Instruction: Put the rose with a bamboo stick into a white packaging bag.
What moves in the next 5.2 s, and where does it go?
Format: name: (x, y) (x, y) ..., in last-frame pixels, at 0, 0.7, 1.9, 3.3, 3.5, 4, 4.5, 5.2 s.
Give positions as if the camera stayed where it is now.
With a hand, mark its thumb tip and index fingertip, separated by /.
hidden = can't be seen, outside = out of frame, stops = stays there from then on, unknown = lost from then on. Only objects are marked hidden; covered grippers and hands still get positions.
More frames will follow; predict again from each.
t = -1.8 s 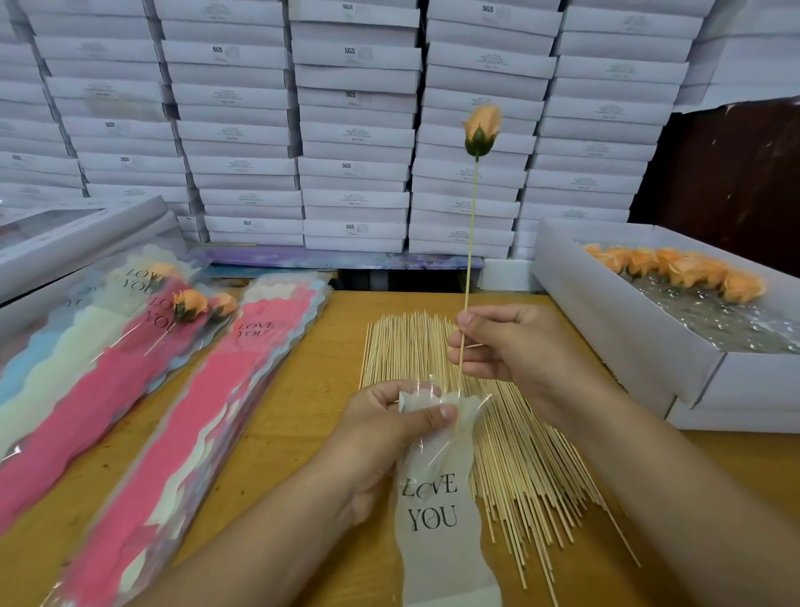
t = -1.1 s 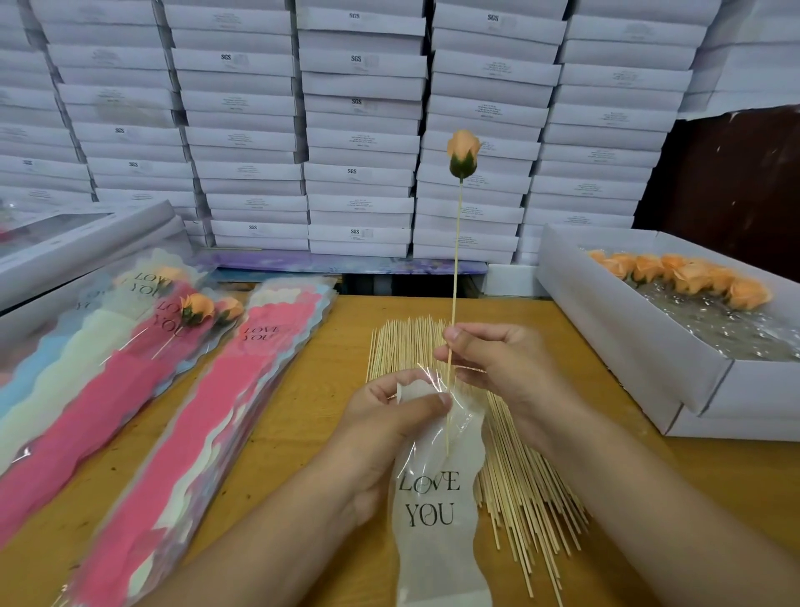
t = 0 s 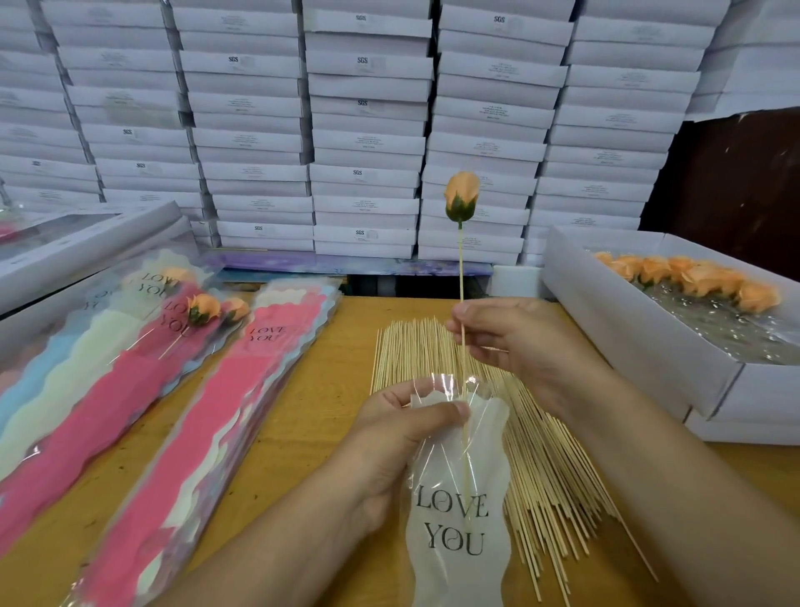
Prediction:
orange rose on a bamboo stick: (461, 199) (495, 241) (452, 307) (452, 377) (452, 374) (449, 395) (446, 411) (440, 473)
white LOVE YOU packaging bag: (455, 538) (453, 539) (443, 534) (430, 527) (427, 525) (427, 521) (425, 520) (414, 529)
left hand: (480, 419)/(450, 381) (472, 421)/(461, 395) (460, 401)/(456, 380) (455, 395)/(453, 397) (450, 393)/(451, 395) (446, 387)/(440, 386) (444, 396)/(432, 383) (446, 403)/(427, 382)
right hand: (455, 311)/(447, 317) (478, 278)/(475, 286) (439, 337)/(435, 345) (462, 359)/(446, 348) (466, 360)/(442, 361) (461, 352)/(432, 358) (457, 352)/(435, 373) (438, 376)/(406, 378)

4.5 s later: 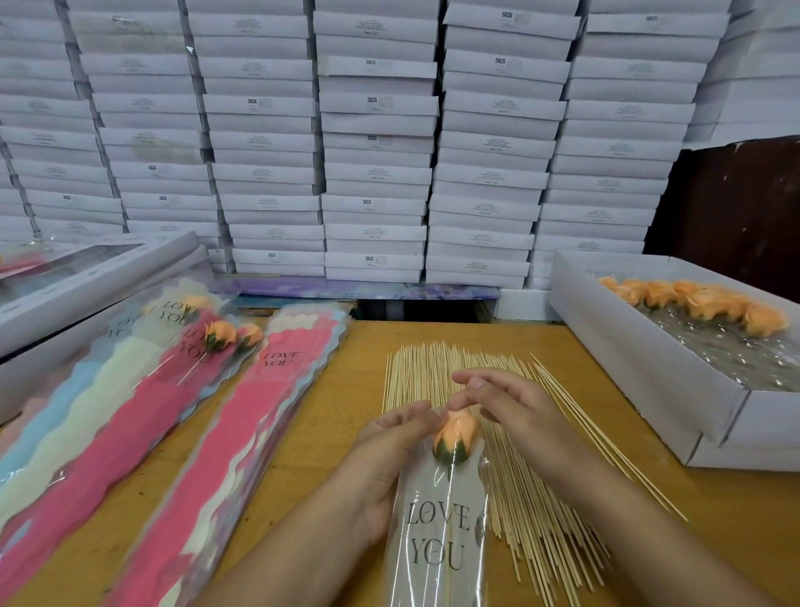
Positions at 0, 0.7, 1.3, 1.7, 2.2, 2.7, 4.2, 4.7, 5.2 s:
orange rose on a bamboo stick: (456, 437) (453, 500) (442, 474) (455, 459) (476, 398) (465, 364) (475, 306) (218, 231) (186, 315)
white LOVE YOU packaging bag: (438, 548) (426, 557) (433, 553) (457, 553) (473, 530) (483, 504) (435, 463) (107, 373) (91, 413)
left hand: (455, 422)/(442, 409) (457, 429)/(437, 407) (434, 402)/(419, 387) (437, 397)/(434, 398) (486, 479)/(491, 462) (489, 470)/(495, 465) (465, 456)/(459, 440) (192, 337)/(173, 333) (114, 416)/(81, 371)
right hand: (466, 379)/(445, 399) (448, 403)/(418, 405) (447, 408)/(441, 403) (444, 428)/(440, 425) (477, 374)/(468, 395) (465, 402)/(463, 399) (509, 362)/(484, 369) (503, 374)/(485, 374) (504, 378)/(486, 376)

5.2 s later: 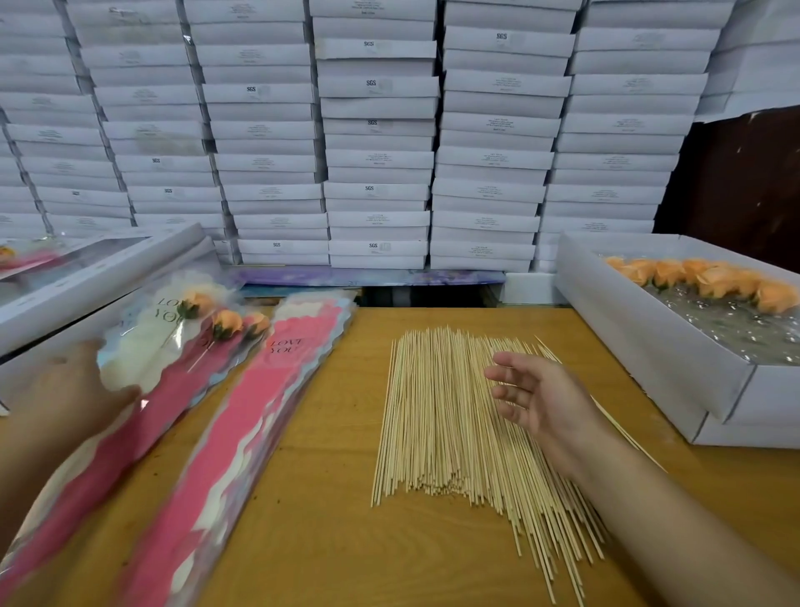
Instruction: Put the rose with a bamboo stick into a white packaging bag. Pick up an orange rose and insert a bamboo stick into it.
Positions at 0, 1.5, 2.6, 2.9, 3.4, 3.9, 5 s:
orange rose head: hidden hidden hidden hidden hidden (466, 340) (394, 385)
left hand: (128, 403)/(96, 361) (365, 387)/(362, 370) unknown
right hand: (506, 359)/(488, 358) (558, 290)/(546, 291) unknown

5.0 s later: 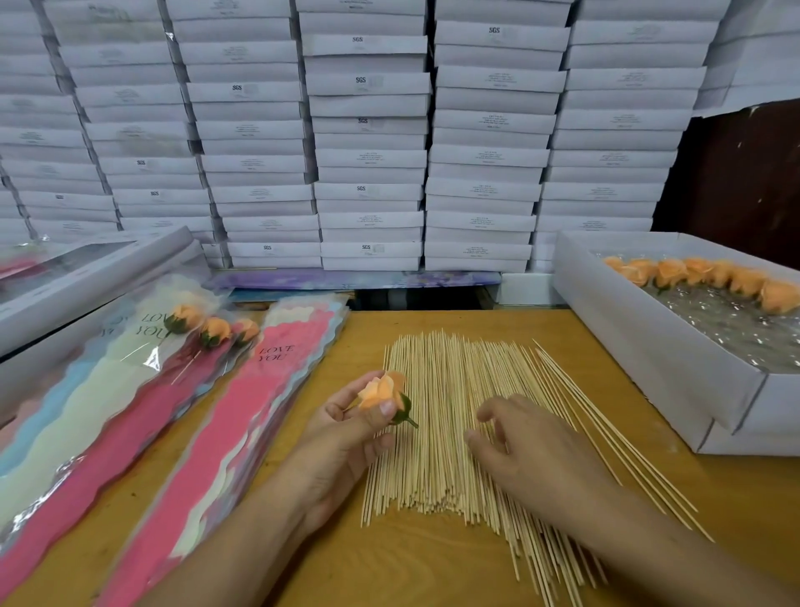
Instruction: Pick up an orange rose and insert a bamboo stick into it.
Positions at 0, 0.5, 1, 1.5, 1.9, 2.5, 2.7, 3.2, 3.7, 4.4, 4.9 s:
orange rose head: (384, 397) (382, 395) (364, 389) (364, 390) (352, 383) (287, 363) (291, 361) (293, 361) (296, 364) stops
bamboo stick: hidden hidden (527, 447) (530, 445) (551, 407) (498, 399) (500, 409) (501, 411) (504, 413) (501, 410) (502, 403)
left hand: (396, 416)/(391, 374) (391, 407)/(389, 373) (375, 401)/(385, 390) (375, 400)/(383, 389) (361, 388)/(376, 381) (299, 360)/(309, 355) (304, 359)/(313, 355) (305, 360)/(315, 356) (306, 362)/(316, 356) stops
right hand: (460, 427)/(465, 413) (474, 442)/(507, 471) (512, 430)/(530, 468) (517, 433)/(524, 467) (535, 418)/(542, 449) (558, 418)/(545, 433) (561, 424)/(548, 437) (561, 424)/(547, 437) (563, 422)/(543, 420) (540, 418)/(536, 422) (533, 413)/(534, 413)

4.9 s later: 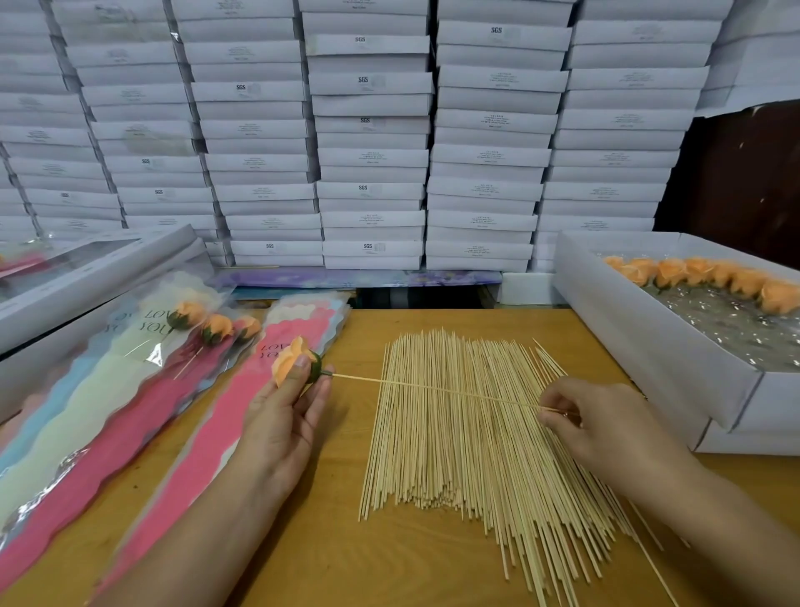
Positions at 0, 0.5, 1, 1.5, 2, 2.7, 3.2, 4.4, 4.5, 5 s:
orange rose head: (296, 364) (298, 365) (303, 364) (327, 369) (341, 371) (349, 373) (380, 388) (556, 321) stops
bamboo stick: (500, 400) (502, 402) (503, 434) (507, 452) (460, 502) (452, 512) (457, 513) (535, 464) stops
left hand: (307, 363)/(315, 355) (308, 365)/(317, 358) (314, 364)/(324, 359) (335, 368)/(351, 364) (349, 371)/(366, 368) (356, 376)/(374, 373) (389, 396)/(400, 385) (270, 370)/(262, 382) (256, 376)/(239, 394) (250, 389)/(230, 376)
right hand: (531, 410)/(532, 410) (541, 403)/(530, 401) (541, 444)/(550, 476) (527, 451)/(518, 463) (489, 556)/(470, 536) (462, 553)/(450, 540) (450, 534)/(444, 522) (539, 404)/(526, 393) (540, 402)/(528, 391) (542, 401)/(530, 387)

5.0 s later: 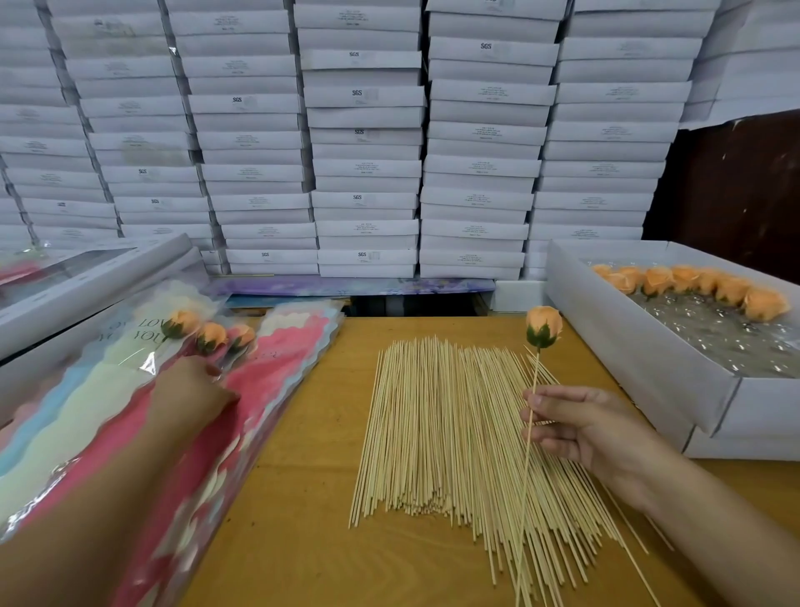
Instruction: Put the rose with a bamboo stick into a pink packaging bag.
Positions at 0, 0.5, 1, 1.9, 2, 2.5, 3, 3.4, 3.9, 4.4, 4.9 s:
orange rose head: (542, 327) (535, 327) (512, 313) (526, 312) (511, 315) (467, 338) (514, 306) (535, 278) (533, 252) (464, 220) (488, 206)
bamboo stick: (526, 469) (525, 468) (521, 464) (539, 461) (534, 467) (507, 485) (518, 458) (511, 448) (493, 412) (457, 382) (467, 380)
pink LOVE YOU packaging bag: (210, 451) (292, 468) (448, 480) (491, 502) (487, 508) (466, 506) (471, 510) (462, 520) (456, 529) (442, 514) (439, 517)
left hand: (243, 397)/(223, 384) (296, 390)/(315, 363) (438, 479)/(450, 400) outside (487, 491)/(493, 489) (440, 404)/(450, 393) (459, 444)/(474, 427) (468, 439)/(481, 442) (483, 498)/(475, 481) (463, 456)/(458, 442) (466, 460)/(460, 441)
right hand: (530, 407)/(519, 394) (526, 409)/(511, 396) (510, 416)/(486, 399) (519, 396)/(509, 389) (521, 418)/(499, 400) (488, 457)/(471, 442) (511, 406)/(496, 394) (512, 365)/(505, 356) (505, 324)/(504, 318) (475, 376)/(476, 381) (447, 404)/(445, 409)

